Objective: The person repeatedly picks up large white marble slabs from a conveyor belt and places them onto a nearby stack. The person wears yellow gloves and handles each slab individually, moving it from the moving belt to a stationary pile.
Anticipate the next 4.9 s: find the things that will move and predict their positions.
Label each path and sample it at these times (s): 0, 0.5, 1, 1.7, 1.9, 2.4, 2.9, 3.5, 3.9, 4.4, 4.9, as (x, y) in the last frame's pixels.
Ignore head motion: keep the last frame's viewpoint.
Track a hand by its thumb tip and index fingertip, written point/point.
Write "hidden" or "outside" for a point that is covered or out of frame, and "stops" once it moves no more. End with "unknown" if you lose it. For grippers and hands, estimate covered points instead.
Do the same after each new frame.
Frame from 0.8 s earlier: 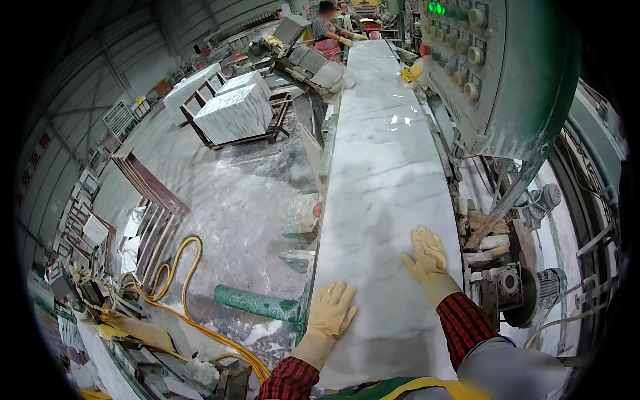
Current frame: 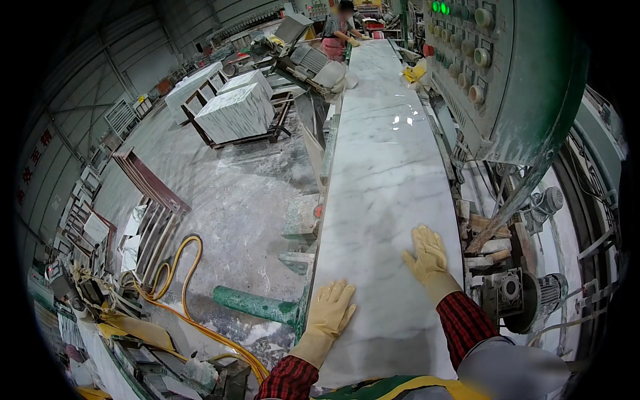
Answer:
long white marble slab: (386, 205) (385, 202) (383, 200) (366, 211) (367, 211) (390, 197) (424, 237) (406, 320) (329, 388) stops
left hand: (353, 306)/(351, 288) (353, 302)/(351, 284) (353, 299)/(351, 280) (357, 288)/(354, 270) (356, 287)/(353, 269) (354, 281)/(352, 263) (297, 357)/(292, 345) outside outside outside outside
right hand: (405, 253)/(415, 230) (404, 250)/(415, 226) (404, 247)/(414, 224) (404, 325)/(412, 299) (401, 323)/(410, 299) (398, 309)/(409, 284) (374, 303)/(380, 279) (378, 347)/(369, 332) (460, 331)/(466, 318) outside outside

